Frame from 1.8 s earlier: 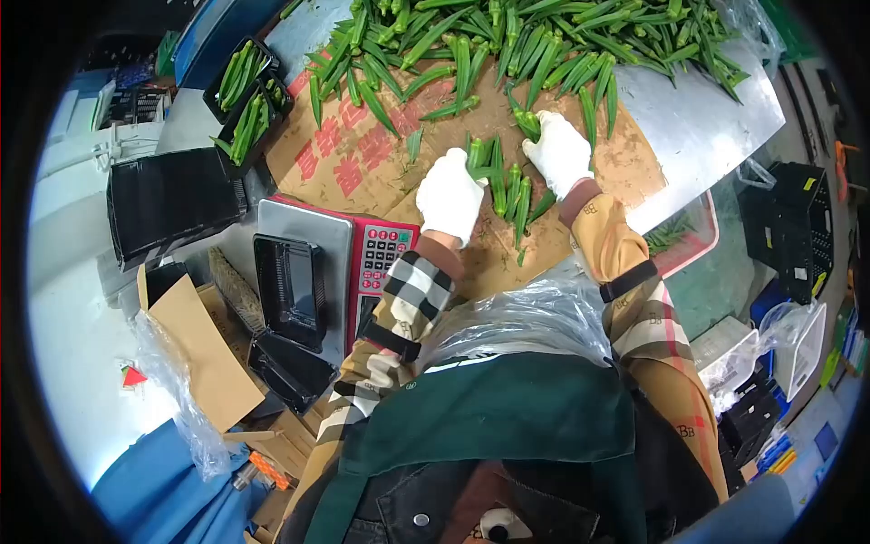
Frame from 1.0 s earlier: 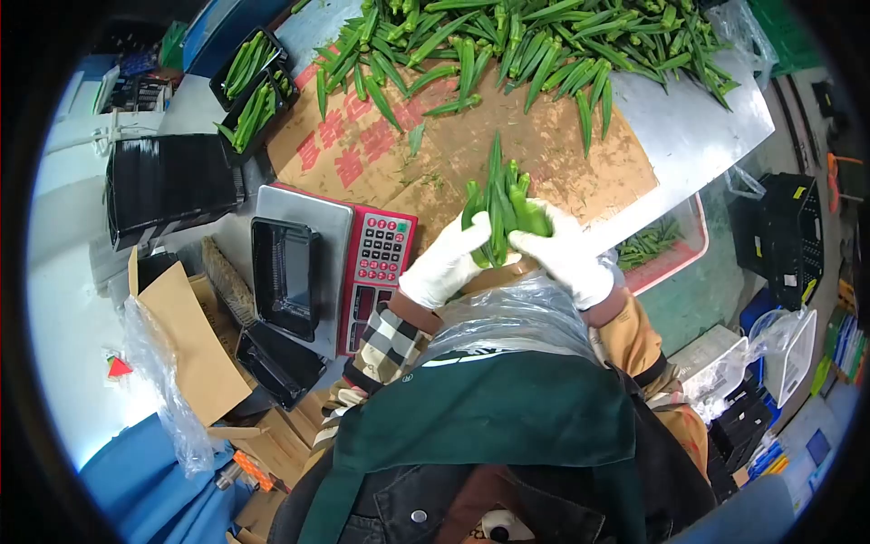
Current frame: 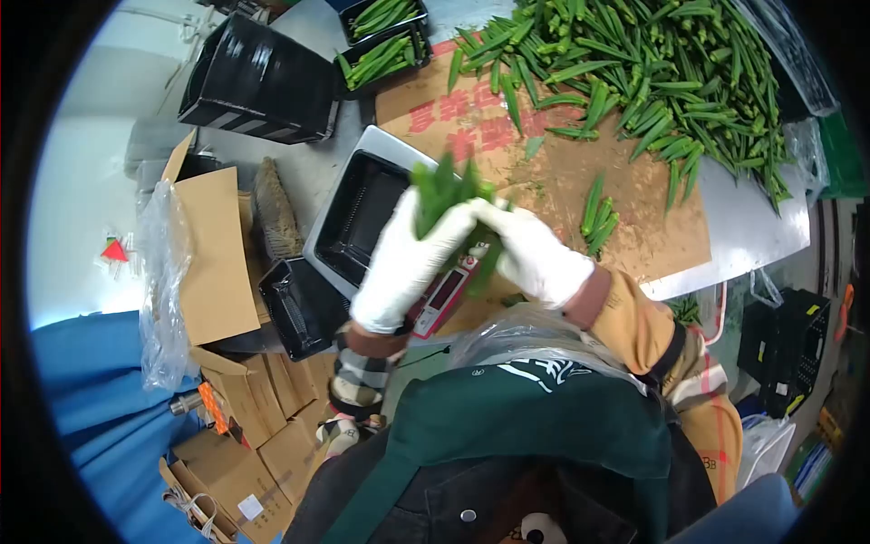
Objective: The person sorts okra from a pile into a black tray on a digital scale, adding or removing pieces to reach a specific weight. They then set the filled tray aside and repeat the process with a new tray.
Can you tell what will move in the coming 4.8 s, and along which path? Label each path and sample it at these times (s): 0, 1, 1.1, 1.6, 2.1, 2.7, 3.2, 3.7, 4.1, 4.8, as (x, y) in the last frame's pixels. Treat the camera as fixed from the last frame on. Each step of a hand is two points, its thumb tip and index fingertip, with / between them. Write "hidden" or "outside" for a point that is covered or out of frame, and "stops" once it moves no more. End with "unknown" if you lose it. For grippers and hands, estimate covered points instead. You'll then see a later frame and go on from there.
black plastic tray: (362, 215) (412, 200) (431, 202) stops
bunch of okra: (451, 204) (416, 198) (435, 201) (444, 184) (432, 203) stops
okra pod: hidden hidden hidden (604, 232) (620, 222) hidden hidden hidden hidden hidden
small okra pod: hidden hidden hidden hidden hidden (591, 218) (591, 218) (591, 218) (596, 210) (523, 184)
left hand: (470, 209)/(460, 187) (362, 237)/(340, 212) (366, 226)/(348, 197) (455, 216)/(450, 213) (326, 228)/(343, 223) (312, 248)/(329, 244) (317, 244)/(329, 236) (347, 230)/(357, 228) (344, 227)/(355, 224) (334, 235)/(345, 230)
right hand: (475, 203)/(462, 201) (613, 252)/(629, 232) (612, 247)/(625, 229) (596, 250)/(615, 232) (602, 241)/(612, 233) (537, 247)/(541, 216) (593, 262)/(596, 271) (595, 254)/(599, 260) (592, 227)/(600, 226) (567, 219)/(563, 211)

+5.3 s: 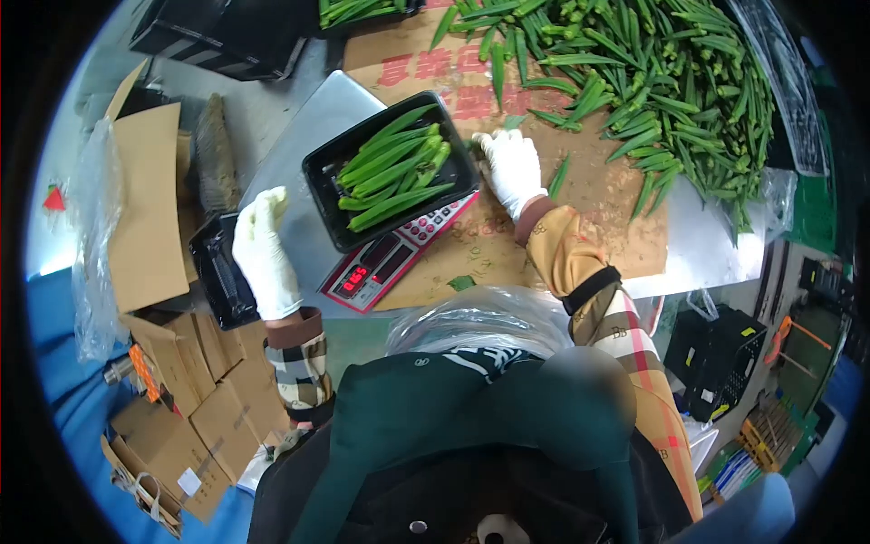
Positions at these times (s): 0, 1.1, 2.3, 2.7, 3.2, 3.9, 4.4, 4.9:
black plastic tray: (390, 170) (390, 170) (390, 170) (390, 170) (386, 172) (378, 176) (382, 175) (379, 41)
bunch of okra: (393, 170) (393, 170) (393, 170) (393, 170) (393, 170) (393, 170) (391, 171) (384, 42)
slender okra pod: (559, 178) (559, 178) (627, 178) hidden hidden hidden hidden hidden
left hand: (265, 200)/(274, 194) (275, 179)/(283, 171) (263, 200)/(273, 192) (257, 201)/(270, 194) (270, 201)/(282, 195) (255, 213)/(266, 206) (300, 195)/(299, 186) (320, 80)/(327, 82)
right hand: (489, 161)/(479, 139) (612, 261)/(622, 249) (622, 200)/(624, 198) (481, 191)/(482, 165) (423, 177)/(437, 171) (586, 204)/(581, 208) (608, 291)/(607, 297) (572, 261)/(573, 276)

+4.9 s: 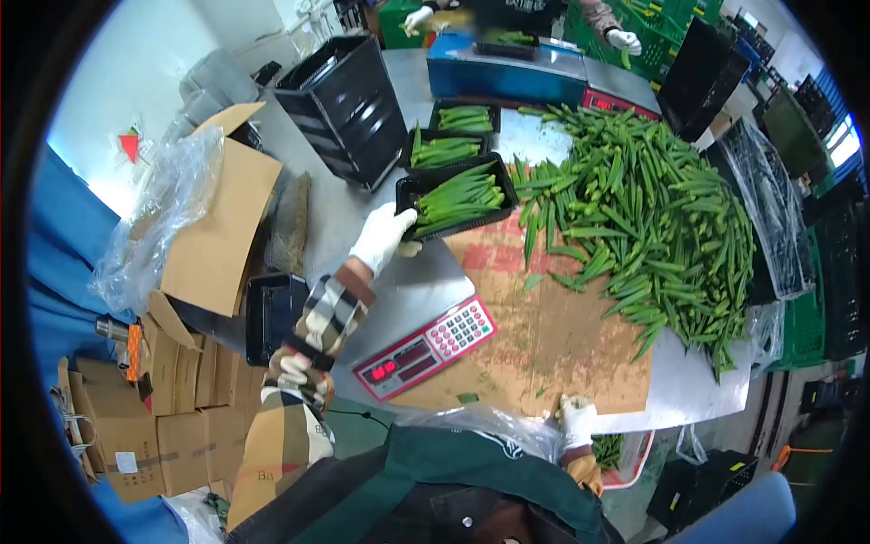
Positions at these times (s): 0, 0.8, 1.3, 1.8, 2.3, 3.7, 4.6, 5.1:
black plastic tray: (457, 197) (451, 156) stops
black plastic tray: (275, 316) (275, 316) (266, 320) (281, 318) (350, 267) (369, 266) stops
bunch of okra: (458, 197) (452, 155) stops
left hand: (413, 213)/(415, 215) (441, 116)/(433, 117) (322, 284)/(309, 272) (292, 302)/(296, 319) (375, 289)/(372, 290) (634, 286)/(630, 261) (511, 389)/(525, 369) (523, 342)/(529, 328)
right hand: (563, 396)/(561, 408) (562, 399)/(560, 411) (562, 394)/(560, 408) (565, 394)/(562, 406) (565, 393)/(559, 405) (643, 280)/(641, 275) (558, 361)/(574, 327) (597, 360)/(608, 348)

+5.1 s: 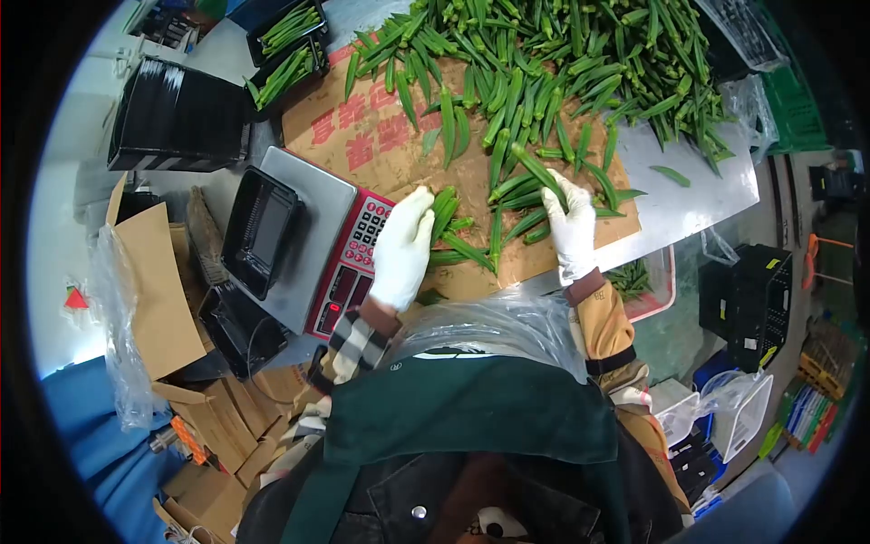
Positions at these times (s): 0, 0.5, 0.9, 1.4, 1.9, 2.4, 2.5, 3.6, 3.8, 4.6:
bunch of okra: (442, 215) (441, 210) (424, 211) (433, 218) (478, 217) (399, 180) (384, 175) (386, 207) (417, 227) (442, 238)
okra pod: (538, 171) (599, 215) (631, 261) hidden hidden hidden hidden hidden hidden hidden
handful of okra: hidden hidden hidden hidden (590, 209) (577, 200) (554, 194) (487, 234) (527, 238) (547, 234)
left hand: (431, 217)/(429, 197) (439, 204)/(439, 184) (435, 204)/(434, 205) (448, 215)/(450, 218) (497, 224)/(488, 219) (431, 177)/(436, 173) (412, 174)/(414, 171) (404, 203)/(406, 197) (434, 238)/(430, 228) (466, 242)/(468, 227)
right hand: (544, 194)/(551, 174) (565, 235)/(562, 206) (599, 251)/(596, 241) (614, 227)/(634, 204) (608, 218)/(611, 198) (578, 216)/(581, 195) (565, 210)/(565, 186) (474, 254)/(471, 234) (516, 232)/(500, 223) (533, 243)/(537, 227)

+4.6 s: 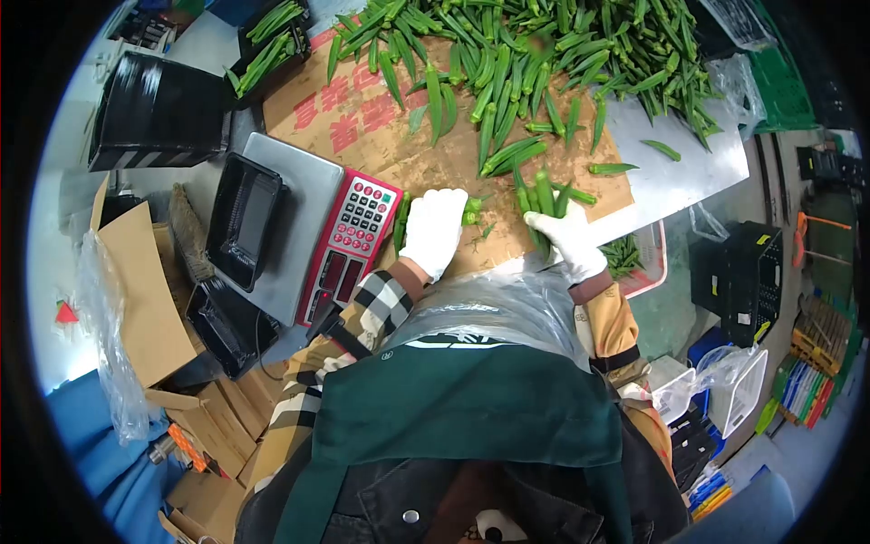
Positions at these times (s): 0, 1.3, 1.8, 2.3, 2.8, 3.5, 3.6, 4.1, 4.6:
black plastic tray: (246, 220) (246, 220) (246, 220) (246, 220) (246, 220) (246, 220) (246, 220) (258, 172) (272, 77)
bunch of okra: (432, 218) (375, 219) (369, 210) (412, 200) (234, 224) (238, 225) (238, 225) (255, 178) (272, 77)
handful of okra: (541, 207) (409, 210) (463, 171) (443, 172) hidden hidden hidden hidden hidden
left hand: (458, 219)/(460, 203) (336, 206)/(355, 185) (356, 206)/(367, 180) (379, 199)/(398, 183) (172, 215)/(200, 197) (181, 310)/(195, 292) (205, 291)/(211, 280) (242, 229)/(238, 217) (246, 116)/(249, 111)
right hand: (527, 217)/(530, 201) (398, 228)/(387, 199) (442, 181)/(436, 167) (427, 200)/(423, 176) (219, 240)/(241, 194) (520, 211)/(516, 205) stops

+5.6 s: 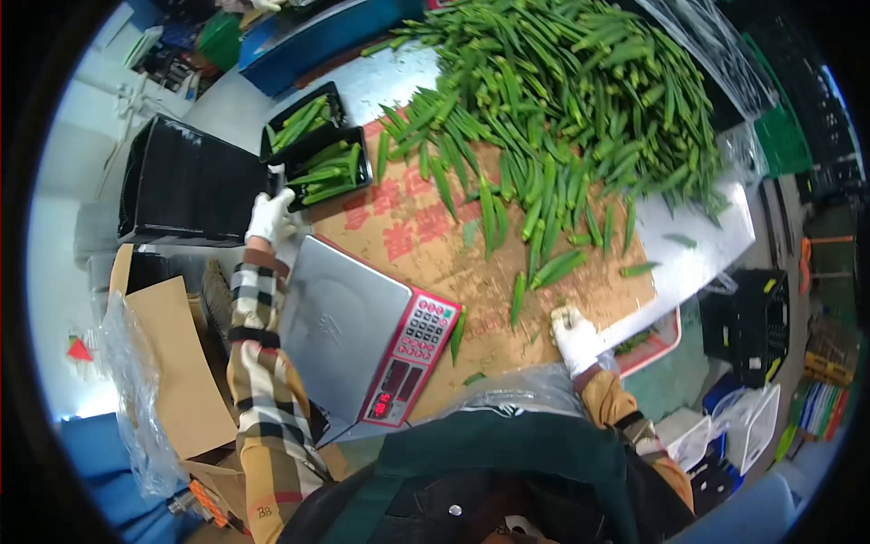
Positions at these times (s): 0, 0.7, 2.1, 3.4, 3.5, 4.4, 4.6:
black plastic tray: hidden (284, 412) (301, 332) stops
bunch of okra: hidden hidden (532, 237) (517, 215) (534, 238) (536, 250) (547, 301)
handful of okra: (555, 269) (555, 269) (562, 291) (602, 226) (598, 217) (585, 274) (569, 306)
left hand: (291, 195)/(282, 197) (275, 403)/(288, 404) (536, 255)/(525, 233) (529, 215)/(532, 213) (546, 255)/(543, 246) (548, 262)/(545, 247) (555, 307)/(557, 287)
right hand: (554, 317)/(555, 319) (506, 301)/(513, 272) (574, 307)/(581, 286) (604, 228)/(624, 210) (596, 225)/(618, 210) (587, 285)/(583, 260) (566, 313)/(558, 297)

